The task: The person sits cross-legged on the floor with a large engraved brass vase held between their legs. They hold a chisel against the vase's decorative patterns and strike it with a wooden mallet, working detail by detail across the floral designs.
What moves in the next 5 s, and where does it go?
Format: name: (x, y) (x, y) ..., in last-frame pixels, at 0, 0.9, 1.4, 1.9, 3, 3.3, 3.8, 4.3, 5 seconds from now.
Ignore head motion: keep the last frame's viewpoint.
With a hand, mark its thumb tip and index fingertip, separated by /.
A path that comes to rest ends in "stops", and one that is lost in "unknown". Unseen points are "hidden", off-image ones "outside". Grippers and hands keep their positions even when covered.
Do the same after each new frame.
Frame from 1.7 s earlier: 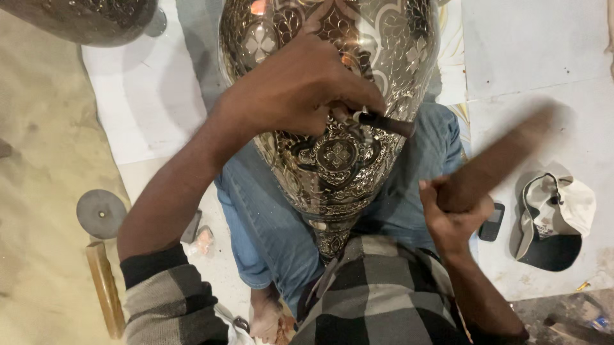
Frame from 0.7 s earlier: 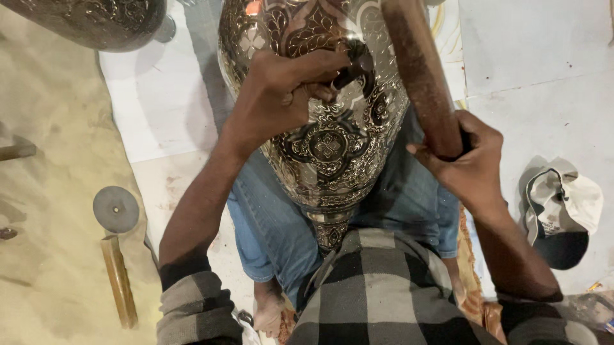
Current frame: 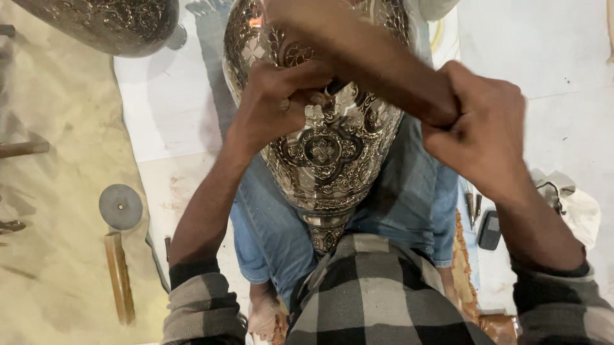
wooden mallet stick: (363, 59) (430, 43) (367, 50) (386, 55) (483, 65) (393, 98) (413, 115) (501, 49) (402, 23)
small dark metal chisel: (335, 86) (343, 84) (340, 87) (335, 69) (352, 92) (349, 106) (341, 73) stops
left hand: (306, 84)/(337, 66) (301, 90)/(339, 74) (303, 90)/(338, 76) (307, 82)/(337, 63) (311, 92)/(354, 81) (322, 97)/(362, 94) (310, 88)/(340, 64) (306, 89)/(337, 62) (311, 82)/(340, 61)
right hand: (422, 112)/(429, 95) (416, 118)/(429, 108) (416, 118)/(424, 101) (415, 137)/(424, 125) (428, 136)/(440, 128) (425, 152)/(434, 144) (392, 178)/(404, 163) (433, 107)/(447, 88) (429, 111)/(442, 89)

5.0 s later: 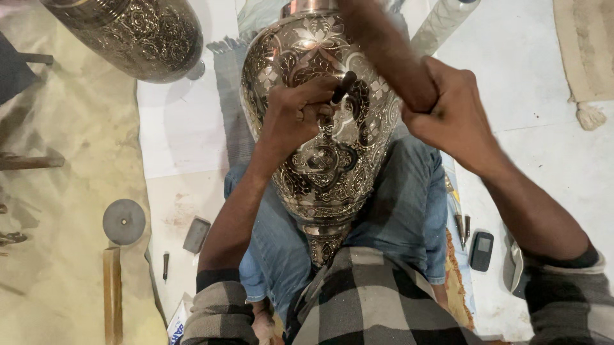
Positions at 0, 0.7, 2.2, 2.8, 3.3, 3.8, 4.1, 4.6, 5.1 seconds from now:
wooden mallet stick: (386, 50) (366, 44) (410, 85) (407, 60) (441, 65) (415, 98) (408, 104) (450, 44) (377, 30)
small dark metal chisel: (342, 90) (343, 90) (319, 79) (349, 95) (360, 101) (363, 110) (335, 86) stops
left hand: (316, 95)/(340, 77) (315, 97)/(342, 80) (325, 104)/(326, 73) (323, 102)/(348, 82) (331, 102)/(357, 92) (332, 108)/(359, 100) (317, 101)/(336, 75) stops
right hand: (409, 116)/(418, 99) (408, 112)/(416, 97) (395, 150)/(401, 134) (408, 135)/(417, 116) (423, 130)/(432, 116) (408, 160)/(420, 152) (395, 168)/(400, 156) (419, 92)/(433, 81) (415, 100)/(414, 78)

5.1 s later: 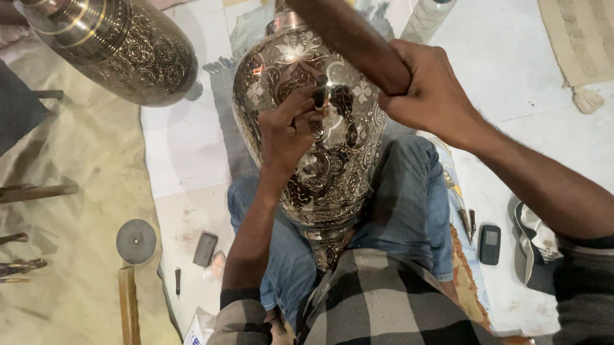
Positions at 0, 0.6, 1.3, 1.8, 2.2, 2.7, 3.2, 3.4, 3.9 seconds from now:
wooden mallet stick: (347, 38) (359, 40) (324, 56) (326, 55) (339, 39) (331, 57) (338, 60) (349, 55) (316, 52)
small dark metal chisel: (319, 95) (322, 93) (323, 95) (312, 90) (316, 92) (326, 93) (333, 96) (325, 96) (319, 89)
left hand: (300, 107)/(315, 86) (302, 103)/(318, 91) (302, 105)/(322, 83) (303, 103)/(316, 85) (303, 105)/(311, 81) (309, 105)/(322, 85) (311, 106)/(328, 87) (306, 104)/(319, 83) (303, 102)/(318, 83)
right hand: (391, 100)/(388, 80) (394, 105)/(391, 85) (398, 103)/(398, 83) (396, 112)/(394, 91) (381, 104)/(387, 80) (405, 100)/(405, 78) (404, 114)/(402, 99) (395, 115)/(398, 89) (399, 89)/(397, 61)

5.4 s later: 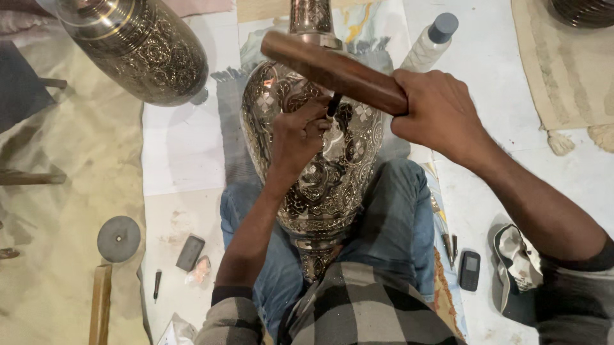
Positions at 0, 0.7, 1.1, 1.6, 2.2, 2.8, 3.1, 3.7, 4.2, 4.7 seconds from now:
wooden mallet stick: (334, 73) (355, 45) (346, 66) (343, 8) (345, 69) (354, 68) (340, 14) (312, 46) (311, 30) (316, 64)
left hand: (313, 114)/(331, 93) (317, 113)/(335, 97) (316, 113)/(326, 96) (317, 115)/(329, 91) (327, 119)/(342, 95) (316, 109)/(322, 96) (316, 106)/(325, 93) (313, 117)/(325, 96) stops
right hand: (399, 116)/(400, 99) (391, 118)/(395, 103) (374, 131)/(379, 111) (398, 96)/(400, 77) (401, 112)/(399, 95) (406, 114)/(401, 95) (389, 97)/(385, 79) (386, 95)/(385, 74) (386, 100)/(388, 80) (378, 96)/(379, 71)

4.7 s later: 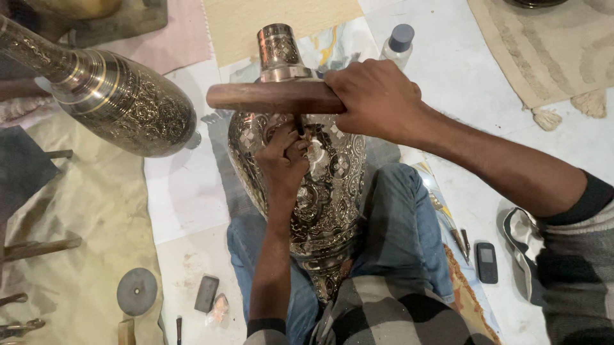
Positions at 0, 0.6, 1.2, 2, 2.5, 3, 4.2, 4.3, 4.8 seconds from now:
wooden mallet stick: (280, 97) (281, 87) (282, 87) (296, 86) (278, 97) (256, 82) (269, 95) (258, 82) (306, 65)
small dark metal chisel: (299, 126) (294, 126) (299, 124) (298, 129) (291, 127) (290, 125) (291, 123) (290, 122) (246, 136)
left hand: (291, 141)/(297, 118) (293, 132)/(293, 117) (297, 136)/(298, 115) (293, 133)/(296, 119) (291, 133)/(286, 115) (288, 128)/(286, 114) (290, 128)/(288, 112) (290, 131)/(287, 111) (260, 143)/(249, 127)
right hand: (342, 114)/(339, 92) (348, 117)/(345, 97) (355, 110)/(350, 88) (356, 118)/(352, 100) (352, 105)/(343, 86) (345, 112)/(339, 89) (342, 108)/(341, 91) (335, 108)/(334, 89) (349, 124)/(353, 107)

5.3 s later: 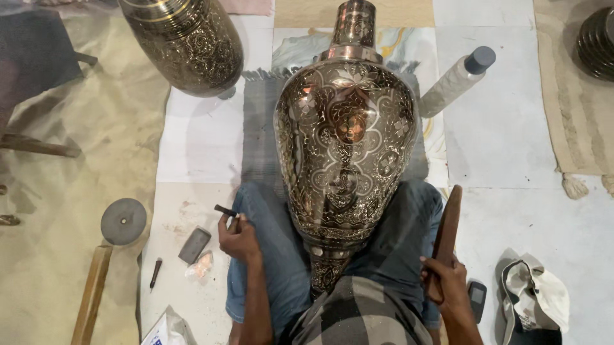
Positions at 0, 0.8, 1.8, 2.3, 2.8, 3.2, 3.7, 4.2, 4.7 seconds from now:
wooden mallet stick: (445, 241) (392, 172) (247, 77) (238, 78) (235, 72) (223, 56) (265, 73) (231, 62) (258, 69)
small dark metal chisel: (228, 212) (289, 112) hidden hidden hidden (292, 103) stops
left hand: (242, 206)/(229, 202) (309, 120)/(293, 103) (306, 110)/(286, 98) (303, 111)/(298, 101) (306, 113)/(290, 94) (306, 106)/(291, 92) (306, 107)/(295, 93) (306, 107)/(301, 95) (304, 108)/(295, 90)
right hand: (417, 246)/(427, 237) (369, 233)/(383, 209) (329, 90)/(318, 67) (330, 91)/(315, 66) (328, 81)/(315, 60) (334, 76)/(325, 59) (341, 78)/(328, 55) (323, 70)/(318, 49) (342, 72)/(333, 50)

